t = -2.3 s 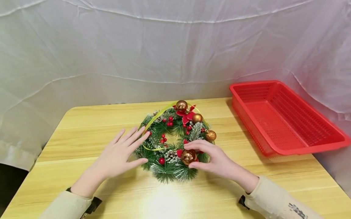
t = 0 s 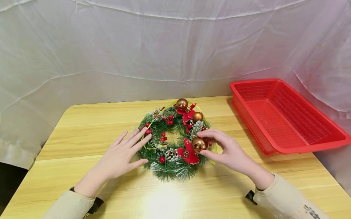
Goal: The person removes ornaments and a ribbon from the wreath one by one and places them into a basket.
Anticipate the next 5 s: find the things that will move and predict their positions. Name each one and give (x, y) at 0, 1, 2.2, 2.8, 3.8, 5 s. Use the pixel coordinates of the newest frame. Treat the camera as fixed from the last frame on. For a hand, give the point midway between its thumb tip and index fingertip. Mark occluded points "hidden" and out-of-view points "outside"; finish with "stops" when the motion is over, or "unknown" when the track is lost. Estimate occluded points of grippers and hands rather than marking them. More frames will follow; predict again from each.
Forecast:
large shiny bronze ball ornament: (200, 144) (218, 136) (234, 125) (243, 122) (269, 119) (285, 123)
right hand: (200, 145) (220, 137) (236, 125) (246, 122) (271, 119) (288, 122)

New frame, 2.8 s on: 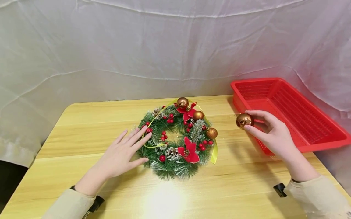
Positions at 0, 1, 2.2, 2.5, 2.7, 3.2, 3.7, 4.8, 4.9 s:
large shiny bronze ball ornament: (245, 121) (270, 119) (287, 123) (289, 123) (290, 125) (291, 126) (274, 135) stops
right hand: (247, 121) (272, 119) (289, 121) (292, 122) (292, 123) (294, 125) (293, 125) (250, 124) (243, 125)

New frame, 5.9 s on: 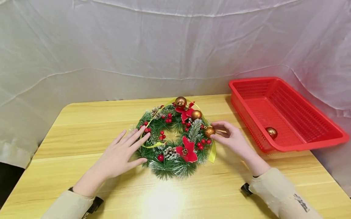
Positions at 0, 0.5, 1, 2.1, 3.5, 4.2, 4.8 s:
glittery gold ball ornament: (210, 132) (210, 132) (210, 130) (205, 126) (219, 122) (229, 121) (238, 119)
right hand: (212, 130) (210, 131) (209, 129) (205, 124) (220, 121) (230, 119) (238, 118)

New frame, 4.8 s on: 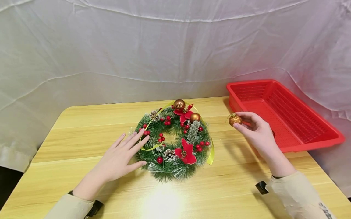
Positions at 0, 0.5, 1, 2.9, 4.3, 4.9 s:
glittery gold ball ornament: (235, 120) (241, 119) (250, 118) (278, 114) (277, 131) hidden
right hand: (236, 119) (242, 119) (251, 118) (279, 115) (288, 121) (287, 121)

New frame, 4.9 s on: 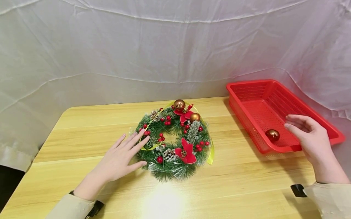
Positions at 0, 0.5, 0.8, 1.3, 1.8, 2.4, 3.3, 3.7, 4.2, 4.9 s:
right hand: (287, 121) (275, 119) (259, 115) (236, 111) (219, 111) (201, 112) (195, 115) (195, 115) (195, 115) (196, 111)

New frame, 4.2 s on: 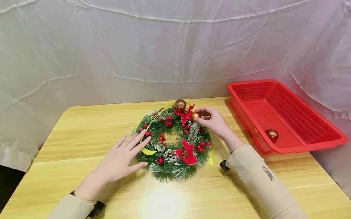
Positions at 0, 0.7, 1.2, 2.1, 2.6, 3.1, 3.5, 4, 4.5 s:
matte gold ball ornament: (196, 117) (196, 113) (199, 111) (217, 108) (229, 109) (239, 111) (244, 110) (255, 109) (268, 110)
right hand: (196, 115) (197, 112) (200, 110) (218, 106) (231, 108) (242, 109) (247, 109) (258, 108) (271, 108)

